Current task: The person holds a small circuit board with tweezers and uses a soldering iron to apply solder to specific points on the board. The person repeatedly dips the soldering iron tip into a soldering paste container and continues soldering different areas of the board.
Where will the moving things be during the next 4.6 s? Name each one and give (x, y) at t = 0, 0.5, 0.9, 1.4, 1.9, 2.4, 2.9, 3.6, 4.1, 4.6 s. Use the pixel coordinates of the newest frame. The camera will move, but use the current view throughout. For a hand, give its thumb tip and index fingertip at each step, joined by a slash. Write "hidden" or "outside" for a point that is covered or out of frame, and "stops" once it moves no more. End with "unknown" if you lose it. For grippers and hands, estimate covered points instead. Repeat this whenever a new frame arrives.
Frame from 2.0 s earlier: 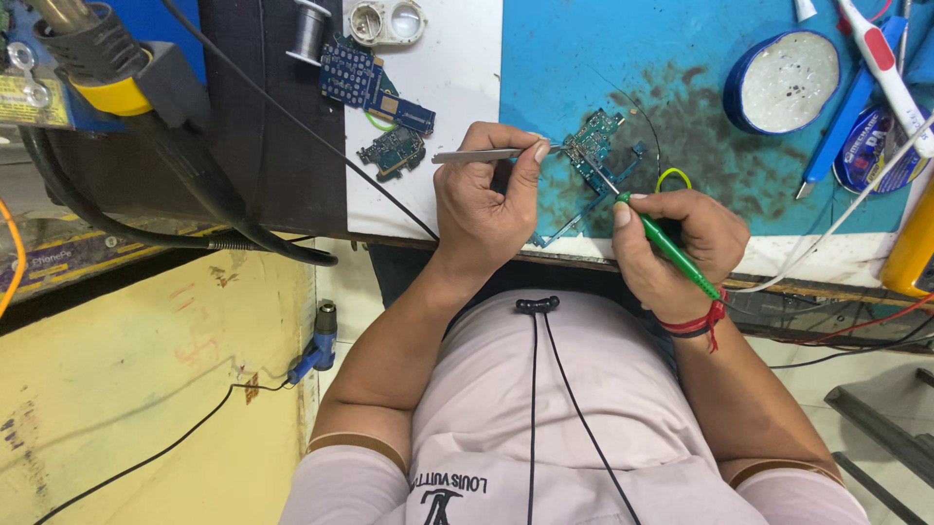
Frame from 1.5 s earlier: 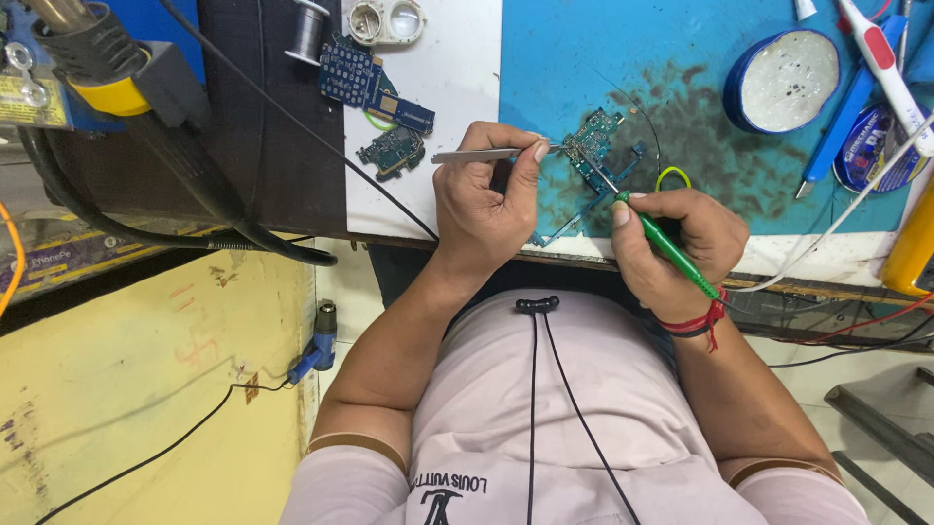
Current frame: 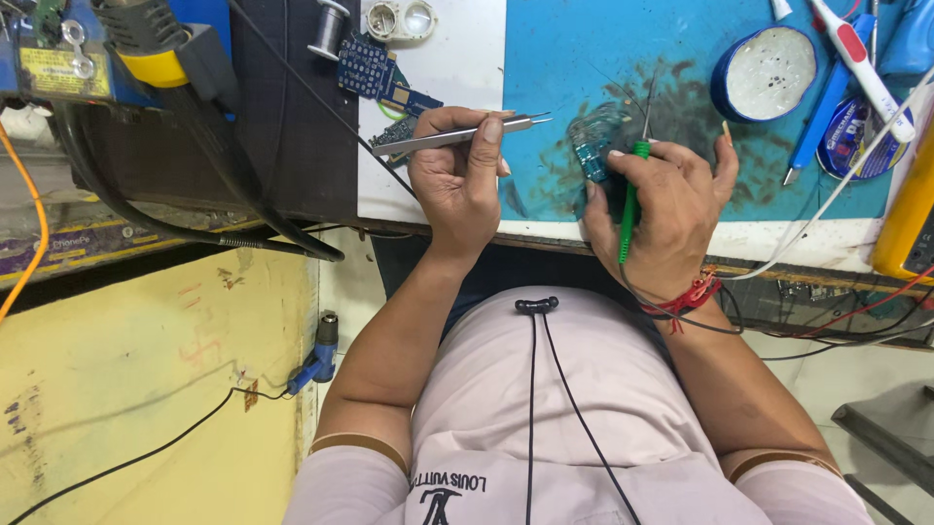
metal tweezers: (461, 134) (476, 143) (491, 140) (512, 138) (521, 144) stops
green soldering iron: (636, 172) (627, 176) (644, 145) (680, 186) (669, 204) stops
left hand: (493, 125)/(481, 121) (516, 136)/(503, 129) (532, 135)/(519, 131) (554, 132)/(548, 130) (564, 142)/(556, 140) stops
right hand: (596, 191)/(612, 161) (590, 192)/(607, 161) (579, 186)/(628, 136) (668, 181)/(680, 166) (645, 180)/(662, 189) stops

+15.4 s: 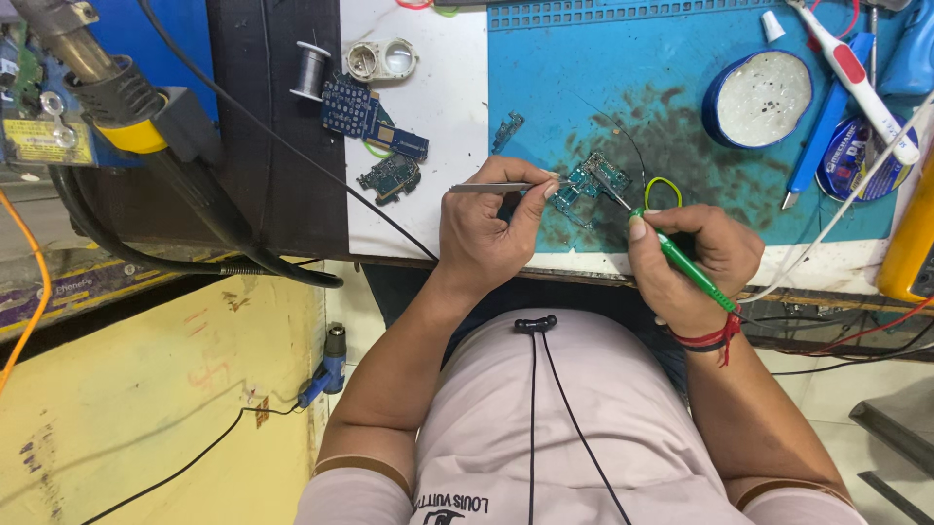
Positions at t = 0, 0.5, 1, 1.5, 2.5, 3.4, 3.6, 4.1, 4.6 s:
metal tweezers: (509, 187) (510, 188) (502, 185) (455, 188) (497, 179) stops
green soldering iron: (663, 241) (664, 239) (657, 214) (610, 211) (664, 236) stops
teal circuit board with long arm: (590, 179) (590, 181) (590, 182) (567, 210) (562, 179) stops
left hand: (550, 183)/(544, 181) (553, 183)/(545, 181) (543, 183)/(538, 178) (486, 179)/(473, 171) (539, 171)/(533, 169) stops
right hand: (640, 217)/(654, 219) (643, 218)/(656, 220) (629, 218)/(645, 177) (593, 238)/(591, 190) (643, 217)/(657, 212) (636, 218)/(649, 217) stops

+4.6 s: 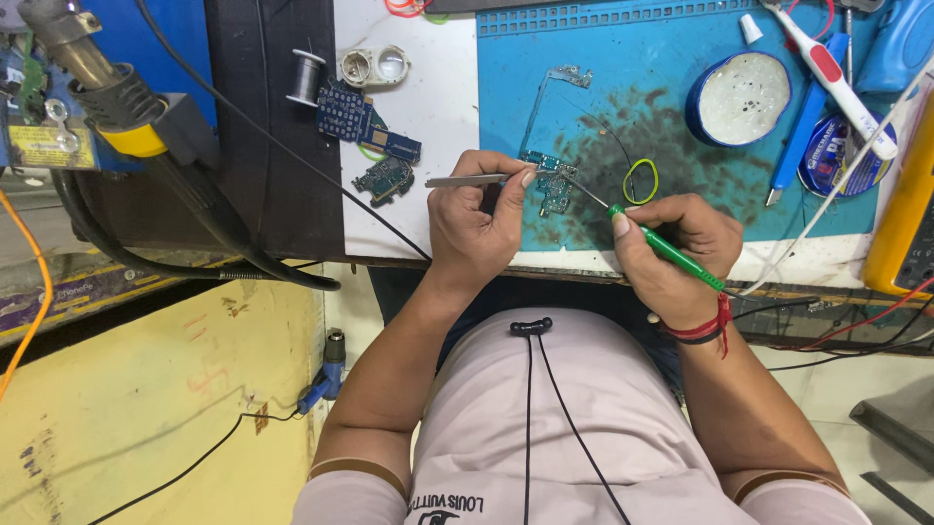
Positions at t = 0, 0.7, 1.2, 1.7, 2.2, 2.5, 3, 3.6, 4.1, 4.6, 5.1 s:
metal tweezers: (490, 178) (490, 180) (490, 180) (489, 180) (489, 179) (489, 179) (490, 179) (490, 179) (440, 188) (485, 178) (475, 176)
green soldering iron: (645, 235) (646, 236) (648, 234) (648, 233) (644, 231) (644, 233) (643, 233) (653, 232) (588, 182) (629, 206) (619, 181)
left hand: (526, 172)/(521, 173) (527, 173)/(522, 174) (526, 172)/(521, 173) (526, 172)/(521, 173) (525, 171)/(520, 171) (525, 172)/(520, 173) (525, 172)/(520, 173) (524, 172)/(519, 173) (471, 177)/(458, 171) (524, 172)/(514, 166) (515, 164)/(507, 165)
right hand: (623, 216)/(634, 215) (625, 216)/(635, 216) (626, 215)/(636, 215) (626, 216)/(638, 215) (623, 214)/(635, 213) (621, 214)/(634, 213) (621, 214)/(634, 213) (629, 212)/(635, 210) (537, 220)/(570, 161) (600, 203)/(604, 174) (591, 200)/(602, 163)

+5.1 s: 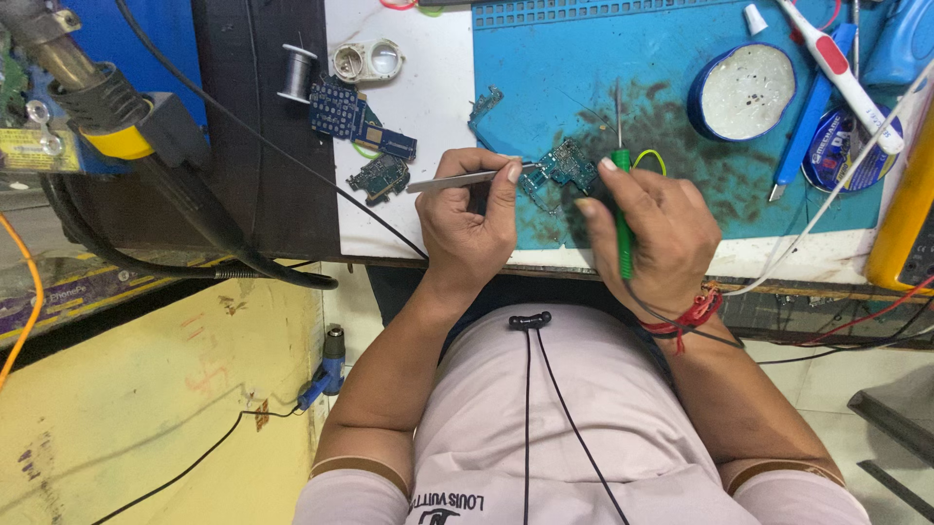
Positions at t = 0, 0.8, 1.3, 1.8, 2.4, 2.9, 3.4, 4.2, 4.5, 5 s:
metal tweezers: (474, 176) (491, 182) stops
green soldering iron: (622, 182) (629, 231) (628, 231) (628, 232) (624, 234) (627, 234) (628, 236) (629, 237) (642, 229) (643, 235)
left hand: (515, 165)/(507, 165) (529, 172)/(521, 171) stops
right hand: (593, 201)/(604, 164) (605, 217)/(619, 211) (606, 219)/(617, 211) (604, 218)/(616, 210) (603, 221)/(615, 213) (606, 220)/(618, 215) (608, 220)/(620, 214) (608, 222)/(622, 216) (618, 215)/(635, 209) (620, 214)/(638, 213)

